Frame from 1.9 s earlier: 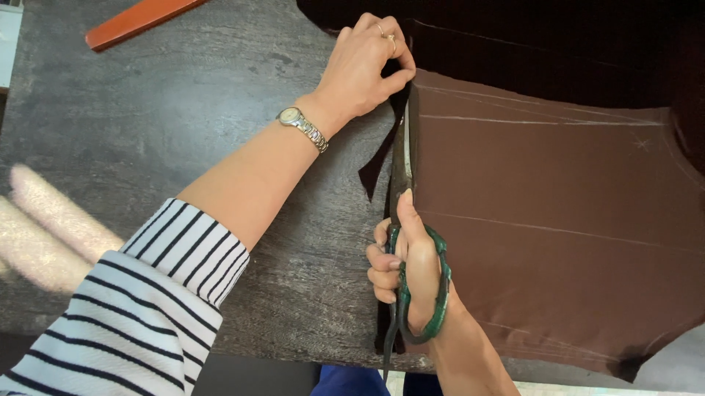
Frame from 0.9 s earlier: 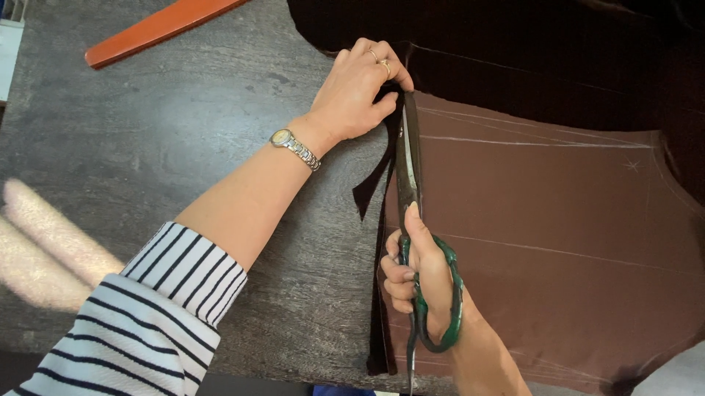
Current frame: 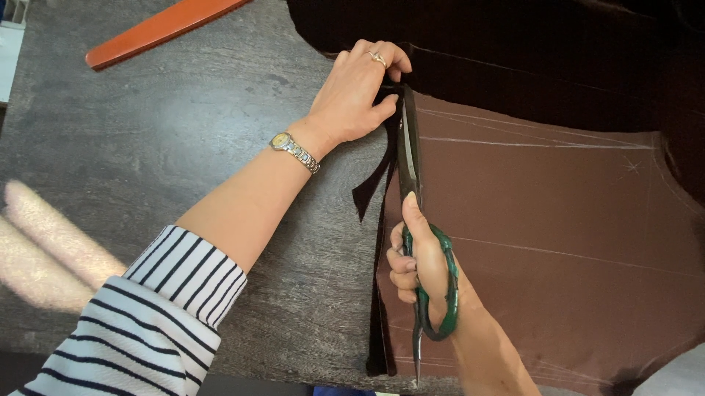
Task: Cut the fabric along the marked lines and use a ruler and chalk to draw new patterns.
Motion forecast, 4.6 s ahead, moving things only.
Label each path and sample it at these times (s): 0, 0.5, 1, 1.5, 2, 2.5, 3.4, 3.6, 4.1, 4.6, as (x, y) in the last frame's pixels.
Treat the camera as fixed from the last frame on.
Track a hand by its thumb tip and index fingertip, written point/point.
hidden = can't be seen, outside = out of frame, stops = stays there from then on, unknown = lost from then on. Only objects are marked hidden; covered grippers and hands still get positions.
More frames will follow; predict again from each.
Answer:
green-handled tailor's scissors: (412, 215) (426, 231) (561, 293) outside outside outside outside outside stops
thin dark fabric scrap: (380, 168) (379, 167) (361, 174) (424, 109) outside hidden hidden hidden hidden hidden
large dark brown velvet fabric: (545, 57) (545, 57) (545, 57) (545, 57) (545, 57) (545, 57) (545, 57) (563, 60) (499, 58) (517, 9)
left hand: (390, 98)/(405, 75) (373, 111)/(391, 100) (373, 160)/(372, 153) (423, 102)/(421, 109) outside outside outside outside outside outside
right hand: (413, 192)/(406, 247) (430, 216)/(421, 276) (562, 281)/(540, 335) outside outside outside outside outside outside outside

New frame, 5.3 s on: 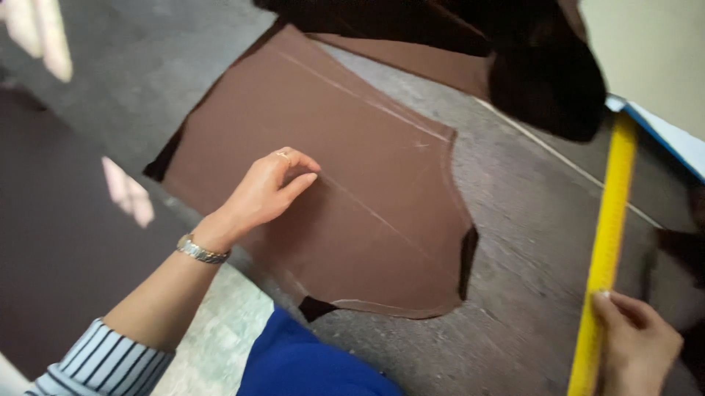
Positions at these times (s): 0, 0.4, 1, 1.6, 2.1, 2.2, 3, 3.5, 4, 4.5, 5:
yellow straight ruler: (601, 275) (605, 267) (574, 261) (476, 228) (333, 122) (300, 93) (282, 64) (283, 46) (291, 50) (293, 54) (297, 49)
white tailor's chalk: (604, 295) (587, 290) (566, 286) (460, 241) (315, 148) (296, 126) (469, 89) (461, 114) (457, 119) stops
left hand: (313, 177)/(318, 175) (301, 185)/(309, 184) (316, 182)/(324, 183) (265, 116)/(275, 122) (303, 107)/(322, 112) (310, 95)/(322, 106) (299, 72)/(304, 87) (299, 54)/(303, 66) (307, 57)/(312, 70) (308, 61)/(311, 73) (311, 57)/(315, 68)
right hand: (598, 295)/(606, 294) (582, 290)/(592, 295) (564, 286)/(572, 289) (469, 249)/(474, 256) (336, 174)/(336, 175) (312, 152)/(313, 154) (474, 115)/(477, 109) (469, 136)/(472, 130) (465, 142)/(465, 134) stops

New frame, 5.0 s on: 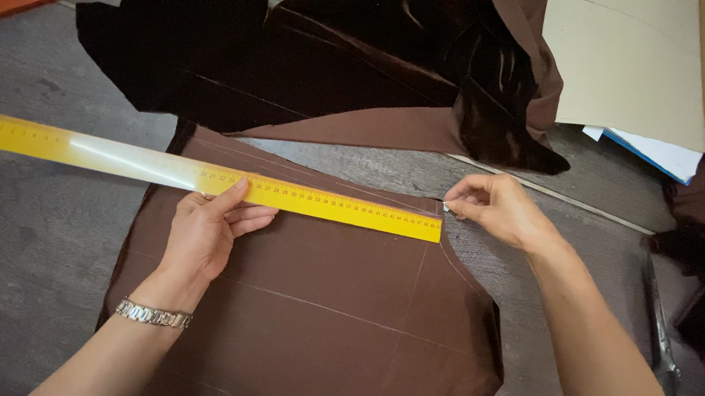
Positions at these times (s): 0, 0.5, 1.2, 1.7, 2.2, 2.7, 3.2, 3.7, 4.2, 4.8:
right hand: (453, 213)/(447, 203) (452, 213)/(446, 203) (451, 213)/(446, 202) (446, 210)/(440, 201) (444, 209)/(439, 203) (444, 213)/(440, 209) (443, 214)/(438, 216) (444, 213)/(437, 215) (434, 211)/(427, 214) (412, 209)/(409, 211)

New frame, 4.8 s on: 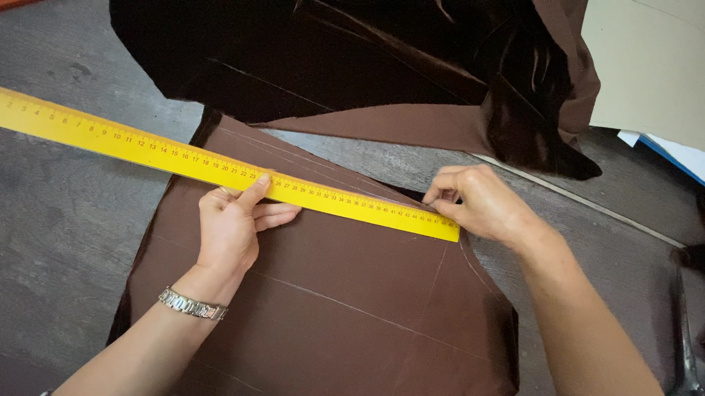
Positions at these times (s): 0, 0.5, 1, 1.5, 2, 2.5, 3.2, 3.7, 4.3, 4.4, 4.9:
yellow straight ruler: (242, 177) (241, 176) (173, 157) (176, 146) (178, 140) (156, 131) (140, 119) (146, 119) (155, 117) (156, 118) (164, 122)
left hand: (267, 173)/(266, 174) (266, 173)/(267, 176) (192, 155)/(200, 156) (195, 143)/(197, 145) (197, 139)/(195, 141) (175, 130)/(184, 137) (152, 114)/(158, 121) (155, 112)/(163, 121) stops
right hand: (435, 206)/(431, 208) (409, 200)/(404, 200) (410, 198)/(402, 199) (410, 199)/(403, 199) (389, 195)/(382, 194) (368, 189)/(361, 187) (366, 189)/(357, 189) (340, 180)/(330, 178) (313, 170)/(303, 167) (309, 170)/(299, 168) (278, 153)/(267, 154)

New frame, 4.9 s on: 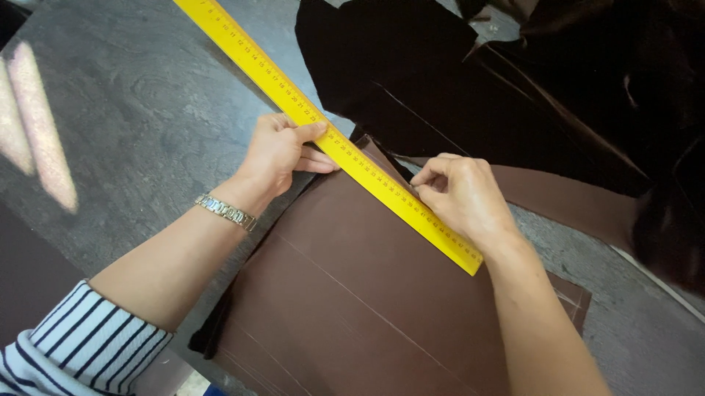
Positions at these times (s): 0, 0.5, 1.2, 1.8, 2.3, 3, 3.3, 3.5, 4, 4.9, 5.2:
yellow straight ruler: (319, 131) (322, 132) (345, 195) (413, 192) (497, 273) (477, 274) (477, 274) (477, 274) (483, 276) (461, 261) (460, 260)
white tailor's chalk: hidden hidden hidden (438, 212) (538, 310) (503, 295) (500, 293) (499, 295) (513, 294) (357, 126) (356, 128)
left hand: (325, 123)/(316, 125) (326, 122)/(317, 127) (353, 191)/(352, 187) (390, 193)/(393, 186) (350, 183)/(351, 147) (345, 179)/(354, 161) (346, 180)/(355, 162) (348, 179)/(355, 161) (359, 185)/(358, 160) (364, 196)/(365, 169) (362, 197)/(364, 167)
right hand: (422, 192)/(411, 190) (392, 162)/(382, 162) (389, 155)/(376, 150) (442, 217)/(445, 209) (544, 316)/(546, 315) (510, 301)/(510, 302) (508, 301)/(507, 298) (508, 302)/(508, 300) (520, 303)/(522, 299) (369, 124)/(361, 119) (369, 127)/(360, 125)

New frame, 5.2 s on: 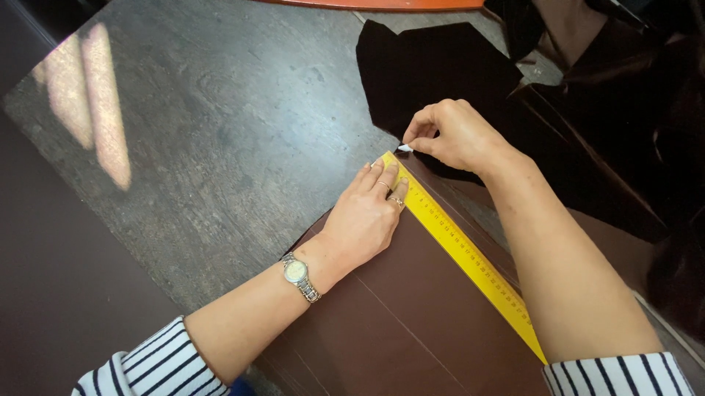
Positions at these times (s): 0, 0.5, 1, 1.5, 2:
white tailor's chalk: (404, 147) (413, 159) (439, 187) (435, 190) (402, 160)
left hand: (400, 211)/(404, 184) (398, 212)/(406, 185) (404, 219)/(414, 195) (406, 227)/(420, 206) (402, 229)/(418, 206)
right hand: (416, 147)/(408, 145) (420, 164)/(415, 160) (444, 191)/(437, 186) (441, 195)/(435, 189) (413, 165)/(406, 157)

